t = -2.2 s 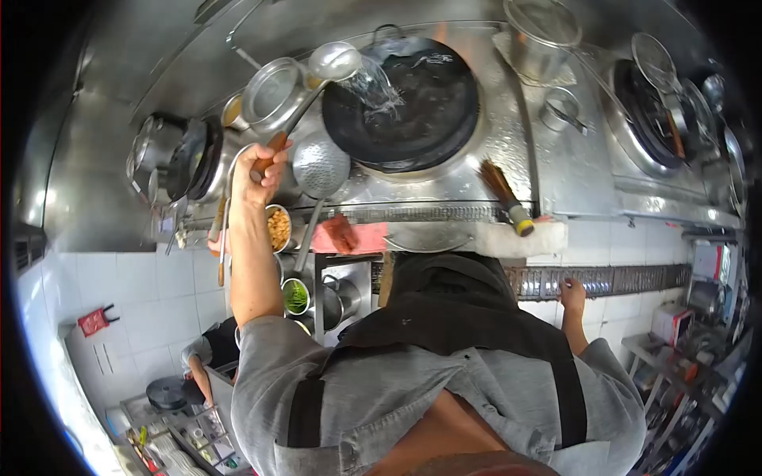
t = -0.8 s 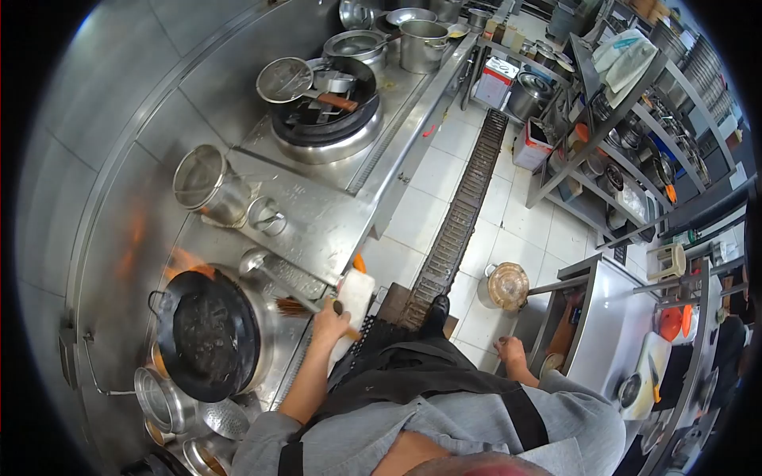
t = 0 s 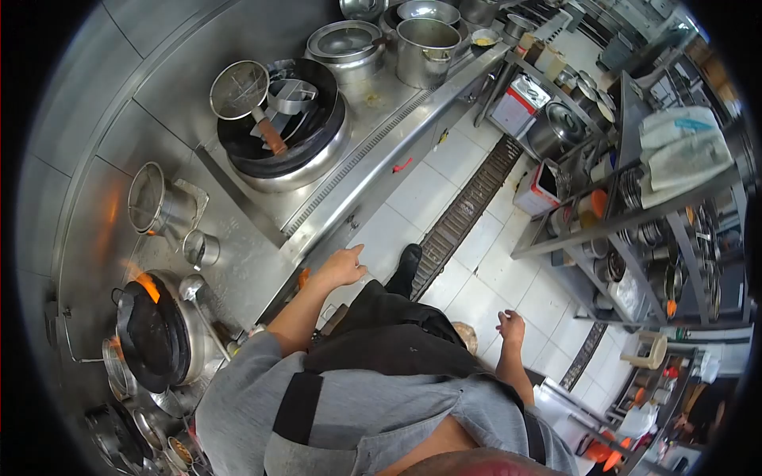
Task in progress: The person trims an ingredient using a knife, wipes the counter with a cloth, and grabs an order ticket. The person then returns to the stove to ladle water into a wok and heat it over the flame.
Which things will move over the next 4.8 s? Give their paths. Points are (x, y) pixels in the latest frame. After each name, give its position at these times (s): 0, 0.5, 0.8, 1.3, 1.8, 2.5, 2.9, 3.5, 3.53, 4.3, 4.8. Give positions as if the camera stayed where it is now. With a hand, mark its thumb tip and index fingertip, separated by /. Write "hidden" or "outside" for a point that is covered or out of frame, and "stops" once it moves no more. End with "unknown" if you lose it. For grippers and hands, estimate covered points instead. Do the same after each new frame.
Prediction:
steel ladle with dark red handle: (355, 48) (355, 48) (349, 45) (330, 50) stops
two-handled steel stockpot: (426, 51) (426, 51) (426, 51) (426, 51) (425, 45) (389, 71) (378, 72) stops
left hand: (363, 269)/(361, 246) (421, 54)/(415, 38) (391, 42)/(388, 40) (382, 62)/(372, 57) (432, 56)/(428, 60) (381, 88)/(372, 93) (374, 97)/(370, 104) (421, 165)/(423, 171) (420, 163)/(422, 169) (415, 159)/(417, 164) (411, 163)/(412, 170)
right hand: (500, 313)/(505, 311) (521, 287)/(526, 290) (549, 204)/(550, 211) (553, 128)/(553, 132) (532, 100)/(532, 102) (516, 89)/(517, 91) (510, 90)/(511, 93) (513, 97)/(514, 97) (513, 95)/(514, 96) (497, 92)/(494, 91) (495, 94)/(494, 94)

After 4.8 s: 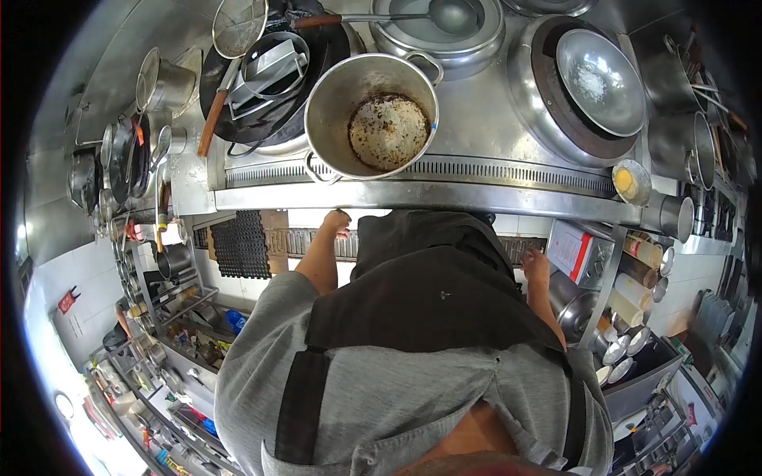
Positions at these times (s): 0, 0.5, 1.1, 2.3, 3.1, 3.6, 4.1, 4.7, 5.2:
left hand: (350, 217)/(351, 220) (347, 220)/(351, 220) (353, 219)/(354, 221) (418, 303)/(413, 299) (363, 351)/(364, 355) (361, 349)/(360, 345) (330, 365)/(331, 362) (315, 362)/(317, 361) (217, 351)/(219, 353)
right hand: (522, 255)/(526, 250) (516, 264)/(521, 260) (520, 256)/(524, 249) (541, 257)/(544, 254) (441, 291)/(438, 289) (392, 274)/(386, 273) (309, 250)/(309, 247) (253, 262)/(254, 258) (219, 250)/(221, 249)

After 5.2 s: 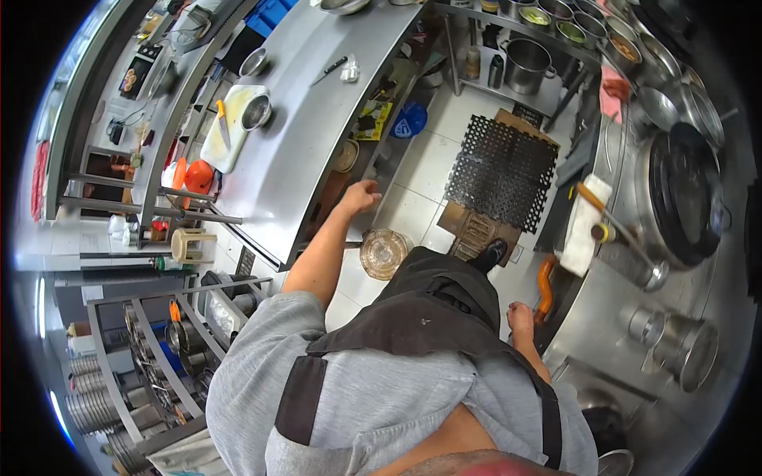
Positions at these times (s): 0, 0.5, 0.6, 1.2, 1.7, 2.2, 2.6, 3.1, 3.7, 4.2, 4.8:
small clear jar: (350, 71) (350, 71) (349, 65) (337, 85) (387, 137) (378, 128) (356, 134) hidden hidden hidden hidden
black-handled paring knife: (329, 71) (329, 71) (329, 71) (329, 71) (384, 63) (437, 60) (451, 75) (459, 83) (471, 78) (461, 37) (451, 38)
left hand: (378, 196)/(374, 184) (349, 75)/(338, 75) (352, 70)/(341, 69) (340, 86)/(330, 77) (393, 137)/(382, 127) (387, 128)/(375, 126) (365, 132)/(354, 133) (366, 111)/(354, 111) (411, 158)/(403, 155) (403, 95)/(396, 95) (321, 30)/(322, 32)
right hand: (511, 311)/(511, 306) (520, 247)/(520, 242) (526, 236)/(526, 232) (439, 84)/(438, 82) (341, 60)/(341, 64) (441, 56)/(442, 58) (456, 70)/(453, 74) (464, 80)/(462, 82) (470, 76)/(471, 78) (462, 37)/(462, 39) (450, 43)/(453, 44)

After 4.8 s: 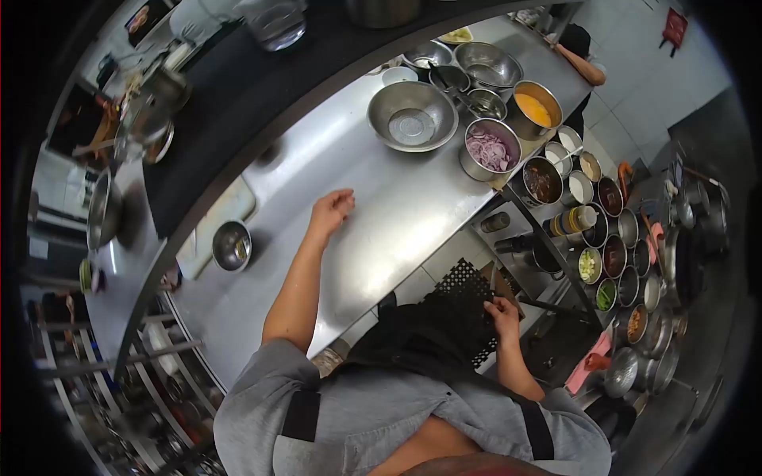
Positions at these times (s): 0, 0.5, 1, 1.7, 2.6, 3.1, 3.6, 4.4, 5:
black-handled paring knife: (493, 289) (499, 258) (497, 273) (494, 259) (343, 233) (364, 264) (489, 314) (501, 334) (494, 324)
off-white wiping cloth: (388, 55) (388, 55) (391, 43) (334, 160) (339, 219) (327, 214) (320, 169) stops
left hand: (352, 200)/(351, 194) (383, 67)/(380, 65) (383, 62)/(380, 58) (321, 193)/(322, 193) (327, 223)/(323, 222) (308, 206)/(301, 203) (332, 222)/(323, 205) (455, 193)/(448, 194) (452, 185)/(447, 183)
right hand: (487, 304)/(490, 303) (495, 274)/(499, 275) (494, 287)/(497, 288) (491, 280)/(497, 280) (343, 239)/(346, 236) (377, 279)/(380, 273) (484, 328)/(485, 326) (499, 346)/(500, 346) (494, 336)/(494, 335)

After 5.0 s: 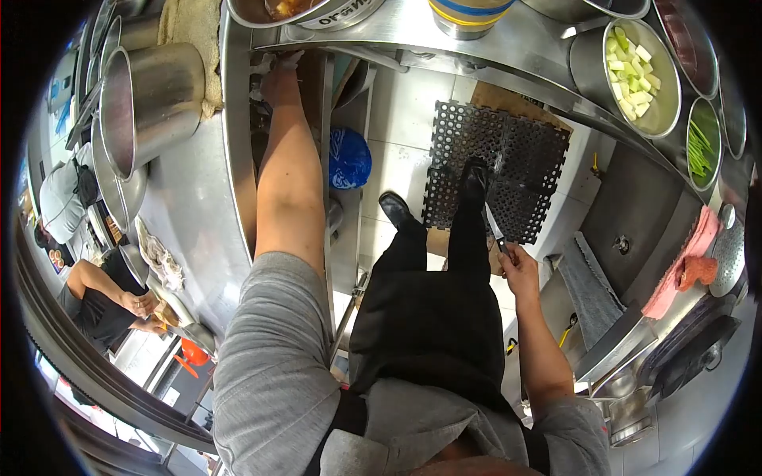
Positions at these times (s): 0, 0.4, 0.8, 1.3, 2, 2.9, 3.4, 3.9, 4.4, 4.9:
black-handled paring knife: (497, 231) (461, 224) (436, 195) (412, 190) (413, 187) hidden hidden hidden hidden hidden
piece of tan root vegetable: hidden hidden (339, 125) (356, 145) (389, 156) hidden hidden hidden hidden hidden
left hand: (291, 74)/(286, 76) (293, 93)/(297, 90) (338, 128)/(346, 124) (357, 150)/(355, 152) (395, 165)/(387, 159) (362, 269)/(359, 256) (388, 317)/(374, 301) (428, 261)/(425, 243) (476, 144)/(468, 129) (575, 333)/(581, 315)
right hand: (501, 255)/(504, 249) (470, 247)/(474, 238) (448, 216)/(453, 204) (427, 213)/(432, 197) (418, 200)/(422, 186) (299, 89)/(301, 86) (484, 305)/(494, 300) (516, 363)/(519, 353) (498, 392)/(498, 389) (562, 410)/(568, 414)

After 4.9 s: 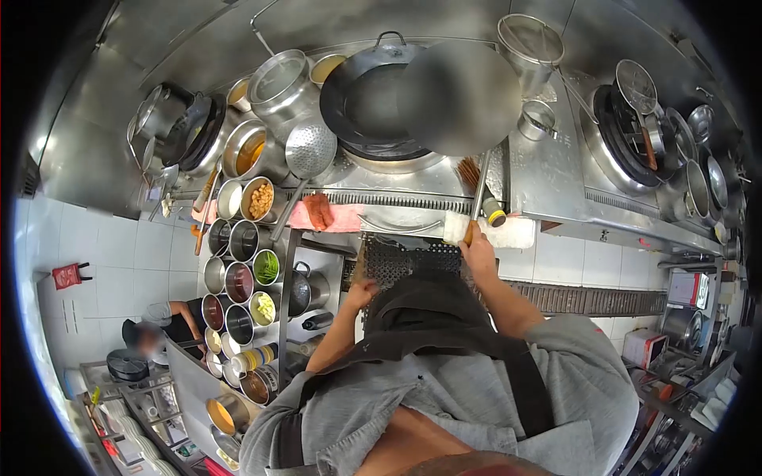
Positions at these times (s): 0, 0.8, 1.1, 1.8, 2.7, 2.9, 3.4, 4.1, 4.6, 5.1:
steel ladle with light wooden handle: (480, 190) (416, 79) (293, 36) (457, 51) (502, 185) stops
steel swivel faucet spout: (256, 21) (256, 21) (247, 31) hidden outside stops
left hand: (376, 287)/(374, 280) (346, 283)/(343, 282) (336, 287)/(335, 288) (336, 289)/(338, 289) (394, 270)/(391, 267) (385, 269)/(382, 267) (406, 280)/(402, 278) (523, 309)/(522, 305) (604, 285)/(600, 283) (640, 278)/(638, 275)
right hand: (463, 243)/(476, 224) (396, 134)/(400, 129) (292, 69)/(293, 66) (454, 101)/(463, 90) (517, 291)/(524, 287) (513, 326)/(520, 322) (514, 337)/(518, 335) (567, 392)/(568, 392) (598, 384)/(598, 385) (610, 382)/(608, 384)

